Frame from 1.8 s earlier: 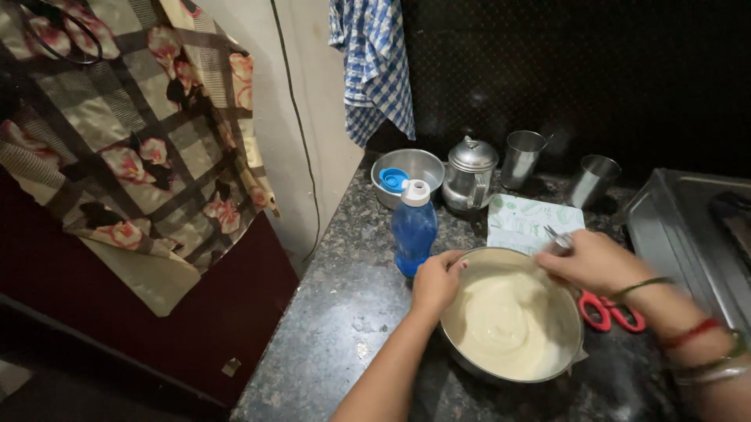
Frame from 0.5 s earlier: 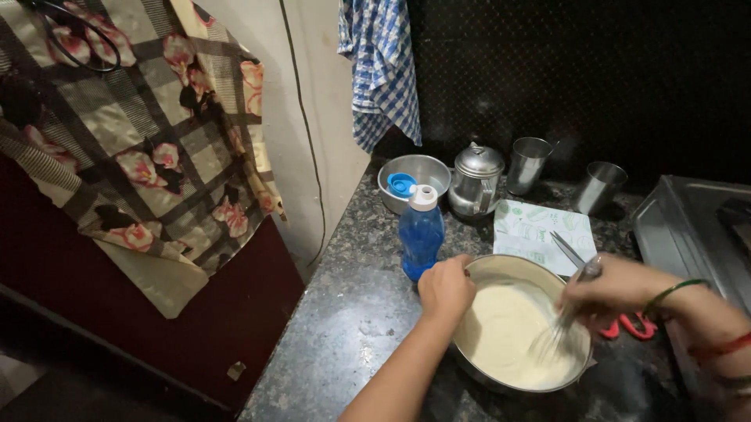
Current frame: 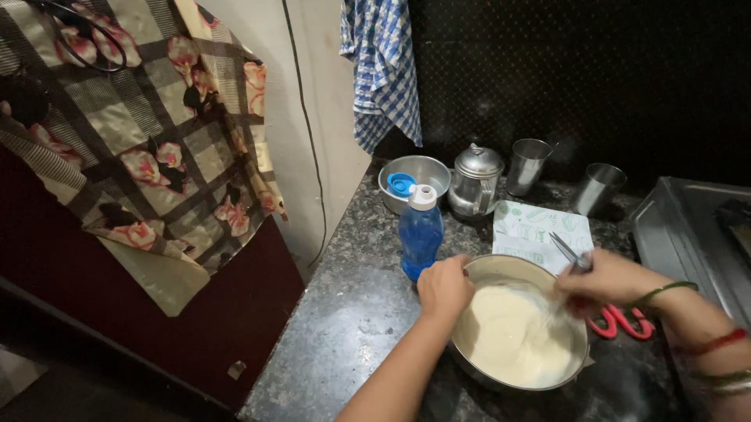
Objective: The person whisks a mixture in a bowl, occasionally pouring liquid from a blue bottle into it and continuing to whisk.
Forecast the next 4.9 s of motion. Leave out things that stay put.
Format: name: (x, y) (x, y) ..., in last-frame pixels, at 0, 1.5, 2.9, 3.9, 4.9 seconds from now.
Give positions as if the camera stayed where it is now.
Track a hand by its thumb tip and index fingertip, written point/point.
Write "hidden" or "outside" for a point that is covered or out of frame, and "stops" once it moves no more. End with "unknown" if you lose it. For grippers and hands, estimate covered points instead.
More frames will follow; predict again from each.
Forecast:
steel wire whisk: (562, 300) (513, 285) (504, 298) (508, 312) (548, 319)
right hand: (553, 283)/(556, 292) (517, 265)/(509, 281) (506, 278)/(490, 279) (512, 297)/(492, 294) (530, 300)/(525, 318)

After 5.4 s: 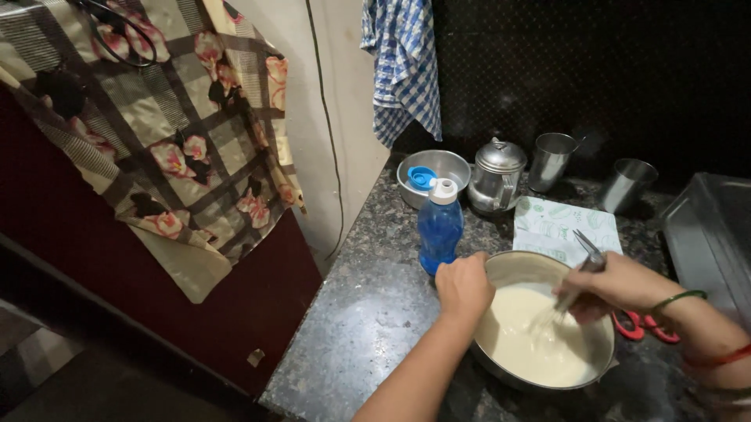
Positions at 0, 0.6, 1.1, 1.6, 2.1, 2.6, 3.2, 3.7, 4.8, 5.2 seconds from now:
steel wire whisk: (567, 299) (528, 286) (523, 304) (534, 320) (545, 329) (554, 326) (586, 297) (577, 287) (617, 227) (582, 284)
left hand: (479, 275)/(485, 268) (478, 275)/(484, 267) (477, 274)/(484, 267) (477, 275)/(484, 267) (476, 273)/(484, 264) (477, 271)/(484, 265) (478, 272)/(485, 266) (477, 273)/(484, 266) (479, 271)/(486, 266) (479, 273)/(490, 254)
right hand: (559, 287)/(555, 302) (537, 266)/(526, 272) (527, 288)/(511, 292) (525, 300)/(509, 307) (541, 318)/(519, 317) (549, 317)/(526, 320) (579, 300)/(576, 304) (567, 290)/(570, 299) (623, 204)/(613, 217) (560, 244)/(559, 264)

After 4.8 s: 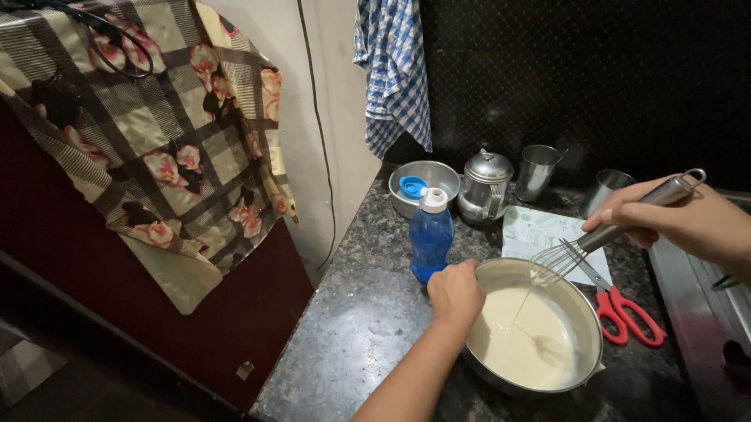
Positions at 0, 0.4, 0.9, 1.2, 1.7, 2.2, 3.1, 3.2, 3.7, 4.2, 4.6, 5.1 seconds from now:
steel wire whisk: (601, 236) (569, 291) (536, 292) (574, 278) (549, 282) (587, 255) (594, 248) (590, 251) (551, 317) (575, 311) (571, 301) (546, 288)
left hand: (470, 279)/(477, 274) (470, 281)/(480, 262) stops
right hand: (605, 213)/(597, 226) (547, 252)/(546, 272) (535, 277)/(528, 284) (568, 261)/(567, 268) (547, 267)/(538, 278) (593, 218)/(581, 242) (595, 218)/(586, 238) (589, 220)/(578, 243) (538, 299)/(542, 314) (561, 300)/(567, 307) (562, 283)/(566, 294) (549, 268)/(542, 281)

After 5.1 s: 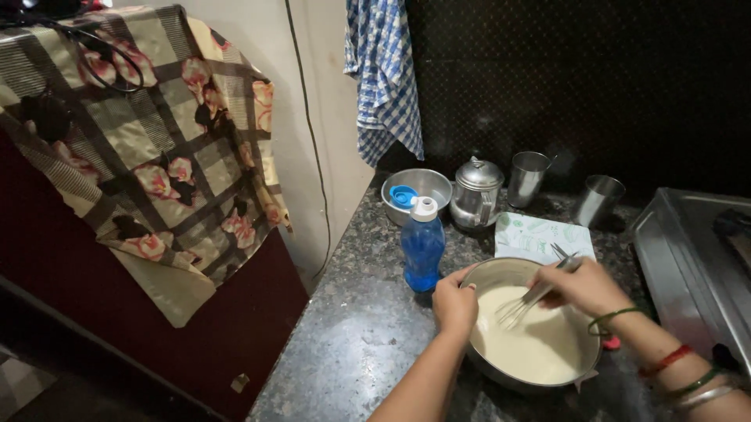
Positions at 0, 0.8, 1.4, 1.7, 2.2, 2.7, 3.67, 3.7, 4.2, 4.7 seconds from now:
steel wire whisk: (536, 292) (532, 316) stops
left hand: (471, 285)/(473, 263) (469, 286)/(473, 265) (486, 295)/(484, 257) (487, 294)/(483, 254) (487, 303)/(489, 255) (489, 304)/(490, 254) stops
right hand: (539, 272)/(532, 285) (541, 288)/(541, 306) (542, 283)/(546, 291) (541, 282)/(547, 294) (538, 286)/(547, 289) (540, 282)/(552, 294) stops

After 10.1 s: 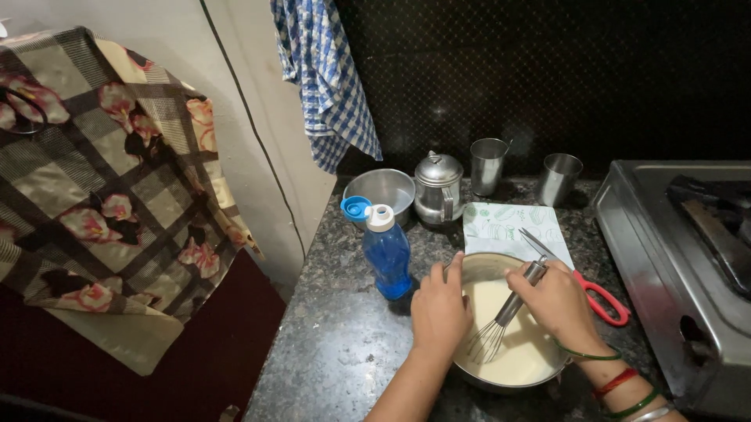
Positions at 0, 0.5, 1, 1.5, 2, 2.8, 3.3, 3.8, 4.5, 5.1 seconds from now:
steel wire whisk: (508, 309) (509, 309) (508, 309) (508, 309) (507, 309) (506, 309) (507, 309) (507, 309) (511, 316) (529, 272)
left hand: (466, 300)/(457, 252) (466, 300)/(457, 253) (465, 300)/(456, 253) (466, 300)/(456, 252) (466, 300)/(456, 252) (465, 299)/(456, 252) (465, 301)/(456, 253) (453, 295)/(456, 253) (444, 295)/(453, 255) (443, 294)/(453, 253)
right hand: (509, 273)/(525, 284) (508, 273)/(523, 287) (508, 273)/(524, 285) (508, 273)/(520, 284) (508, 271)/(529, 284) (508, 273)/(521, 281) (507, 272)/(527, 284) (508, 275)/(522, 280) (511, 297)/(505, 310) (520, 257)/(537, 275)

